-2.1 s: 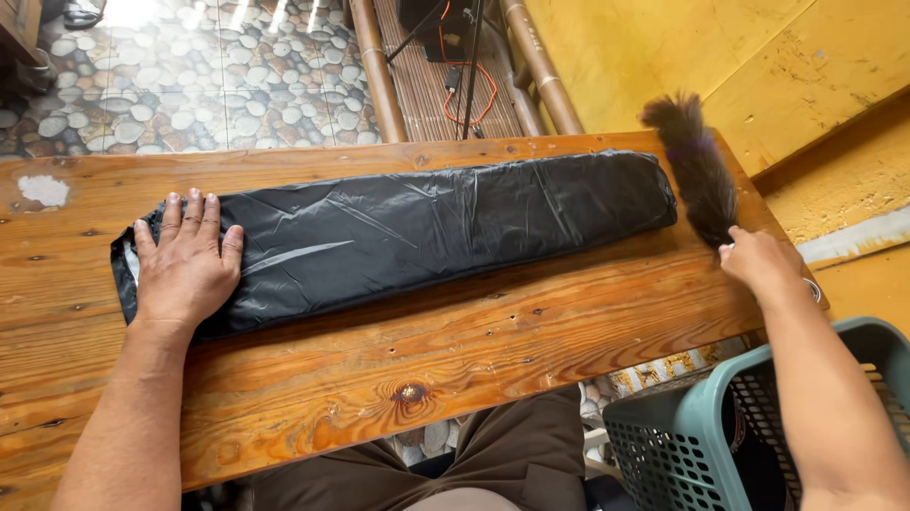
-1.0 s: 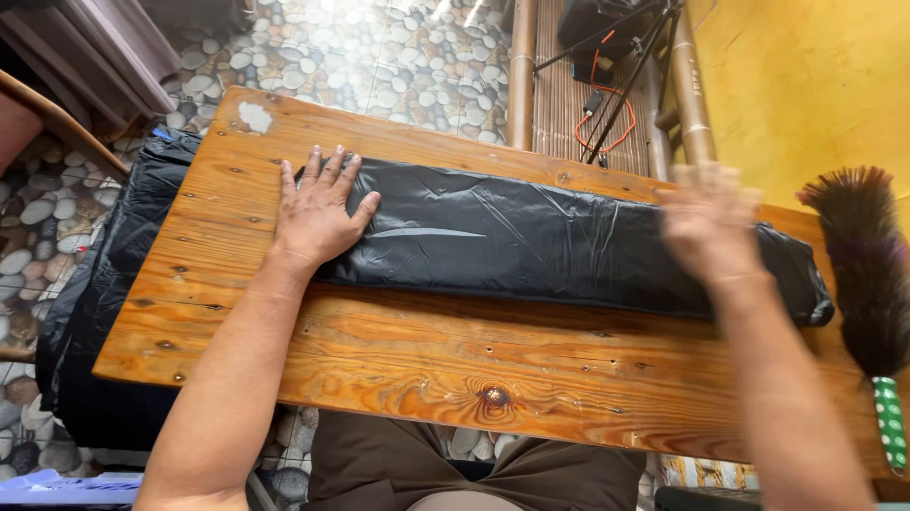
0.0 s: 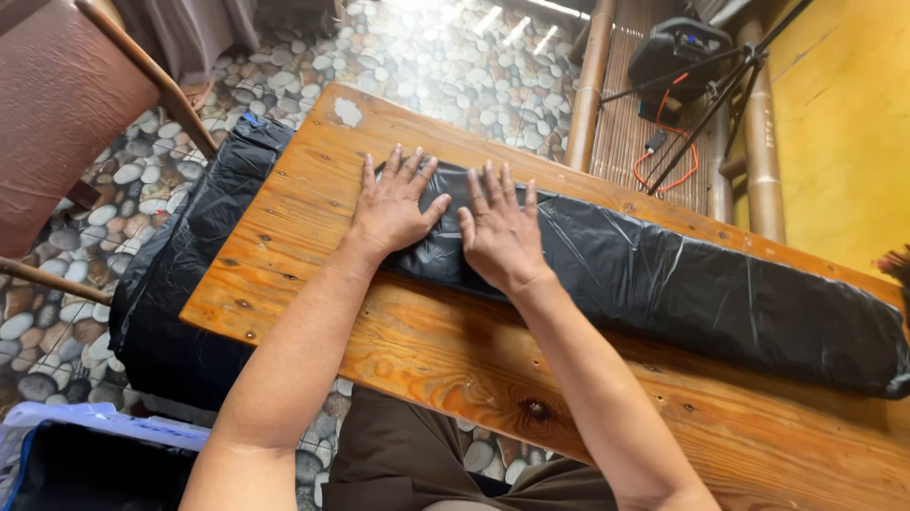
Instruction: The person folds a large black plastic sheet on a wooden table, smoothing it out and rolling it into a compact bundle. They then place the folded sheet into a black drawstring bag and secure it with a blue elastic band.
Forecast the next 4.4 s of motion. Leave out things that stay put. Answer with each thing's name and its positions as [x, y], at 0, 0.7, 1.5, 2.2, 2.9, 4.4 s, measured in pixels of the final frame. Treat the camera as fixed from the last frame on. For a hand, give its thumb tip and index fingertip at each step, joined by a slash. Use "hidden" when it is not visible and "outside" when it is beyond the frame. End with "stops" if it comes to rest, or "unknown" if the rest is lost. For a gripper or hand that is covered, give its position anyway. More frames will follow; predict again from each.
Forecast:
black plastic sheet: [633, 277] [637, 285] [650, 290] [683, 302] [687, 303] [691, 303]
left hand: [450, 196]/[436, 159] [409, 218]/[359, 212] [462, 233]/[424, 193] [460, 262]/[487, 215] [458, 264]/[476, 225] [500, 265]/[450, 232]
right hand: [457, 208]/[470, 172] [447, 221]/[458, 188] [454, 221]/[461, 186] [531, 162]/[520, 161] [517, 188]/[505, 158] [505, 188]/[514, 165]

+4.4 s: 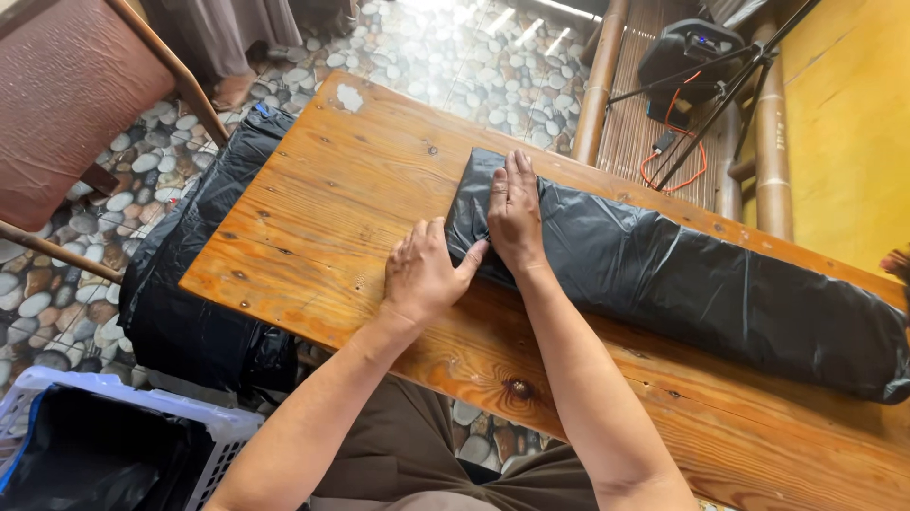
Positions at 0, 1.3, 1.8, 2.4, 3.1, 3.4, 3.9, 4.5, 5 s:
left hand: [487, 246]/[441, 214] [493, 229]/[470, 176] [495, 231]/[483, 173] [509, 251]/[510, 182] [508, 243]/[497, 177] [503, 245]/[509, 180] [509, 258]/[498, 192] [493, 250]/[517, 203] [496, 259]/[517, 207]
right hand: [497, 173]/[507, 151] [512, 210]/[522, 184] [528, 210]/[530, 187] [531, 217]/[530, 201] [514, 241]/[534, 207] [546, 203]/[546, 186] [546, 190]/[550, 189] [563, 192]/[594, 161] [528, 195]/[556, 170]

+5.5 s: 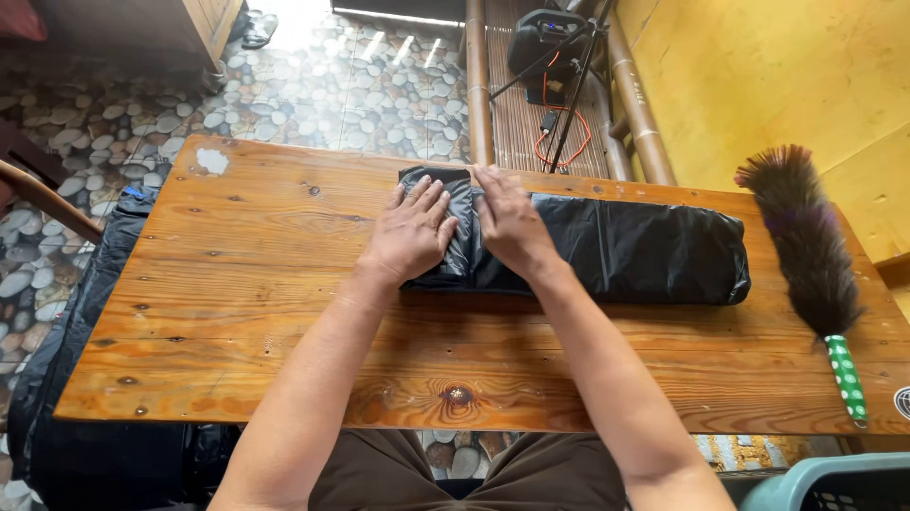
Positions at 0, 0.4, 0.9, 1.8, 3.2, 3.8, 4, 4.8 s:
left hand: [457, 218]/[448, 194] [466, 225]/[455, 191] [453, 189]/[449, 162] [402, 290]/[408, 238] [469, 210]/[478, 185] [478, 221]/[480, 184] [486, 219]/[481, 189] [425, 237]/[421, 210]
right hand: [476, 204]/[466, 168] [476, 228]/[486, 193] [463, 253]/[461, 222] [466, 251]/[461, 223] [471, 253]/[473, 217] [551, 243]/[560, 210] [550, 238]/[563, 210] [471, 281]/[460, 245]

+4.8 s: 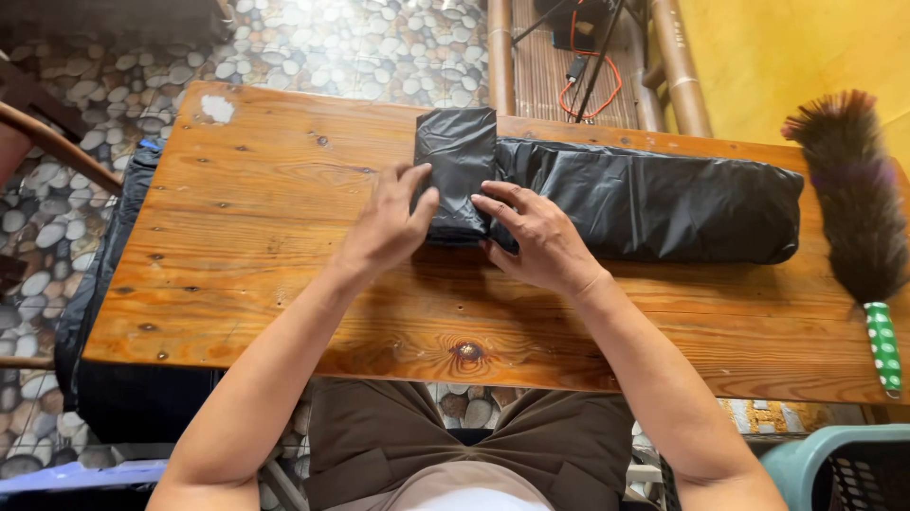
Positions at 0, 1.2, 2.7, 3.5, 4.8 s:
black plastic sheet: [604, 199] [595, 206] [597, 209] [586, 207] [572, 206]
left hand: [437, 194]/[433, 165] [410, 223]/[416, 171] [485, 199]/[480, 159] [491, 196]/[498, 156] [522, 215]/[527, 178]
right hand: [486, 240]/[474, 202] [480, 193]/[483, 154] [498, 194]/[511, 165] [588, 190]/[607, 161] [659, 191]/[694, 177]

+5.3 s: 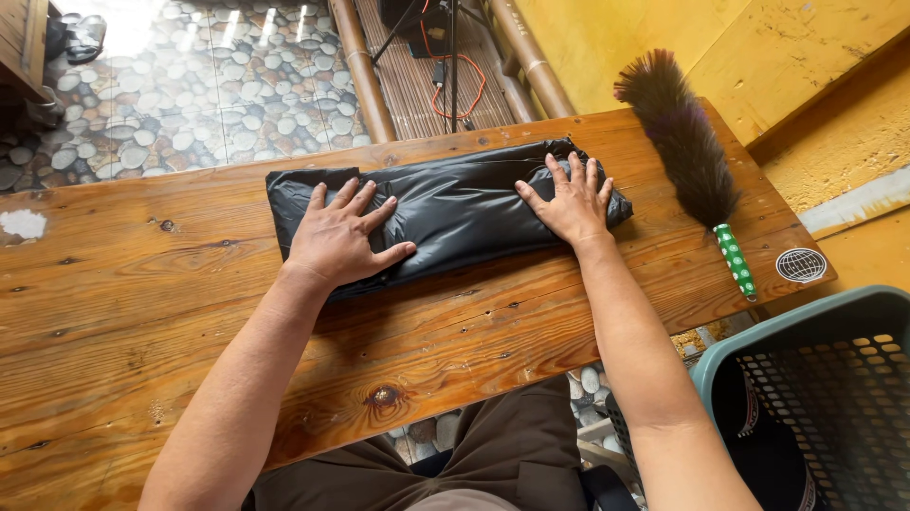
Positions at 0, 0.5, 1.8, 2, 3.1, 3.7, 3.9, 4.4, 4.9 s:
black plastic sheet: [449, 213] [449, 211] [443, 201] [391, 211] [377, 211] stops
left hand: [415, 247]/[397, 203] [417, 244]/[398, 201] [411, 240]/[391, 190] [407, 247]/[388, 194] [350, 285]/[328, 212] [339, 267]/[319, 212] [342, 267]/[324, 212] [343, 274]/[329, 214] [361, 289]/[351, 224]
right hand: [520, 186]/[549, 162] [609, 177]/[641, 169] [504, 209]/[511, 189] [487, 240]/[464, 203] [438, 244]/[391, 208] [406, 253]/[357, 220] [405, 256]/[357, 236] [398, 257]/[354, 245] [397, 265]/[375, 251]

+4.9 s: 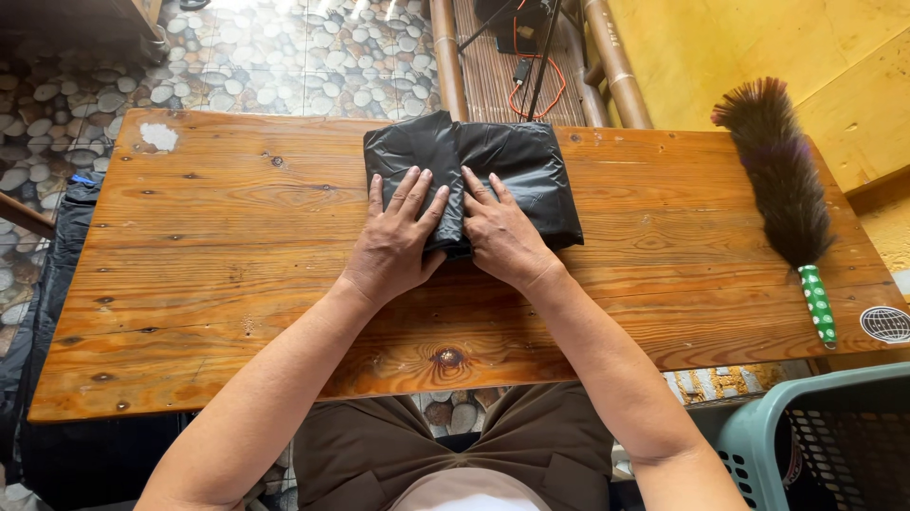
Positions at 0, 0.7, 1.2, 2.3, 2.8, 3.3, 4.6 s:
left hand: [440, 255]/[448, 191] [435, 221]/[435, 198] [440, 236]/[445, 172] [460, 198]/[459, 170] [474, 223]/[456, 175] [477, 220]/[455, 174] [471, 216]/[451, 162]
right hand: [476, 239]/[457, 222] [448, 224]/[438, 189] [459, 195]/[453, 167] [453, 192]/[455, 155] [493, 155]/[500, 122] [492, 174]/[520, 146] [453, 219]/[493, 191]

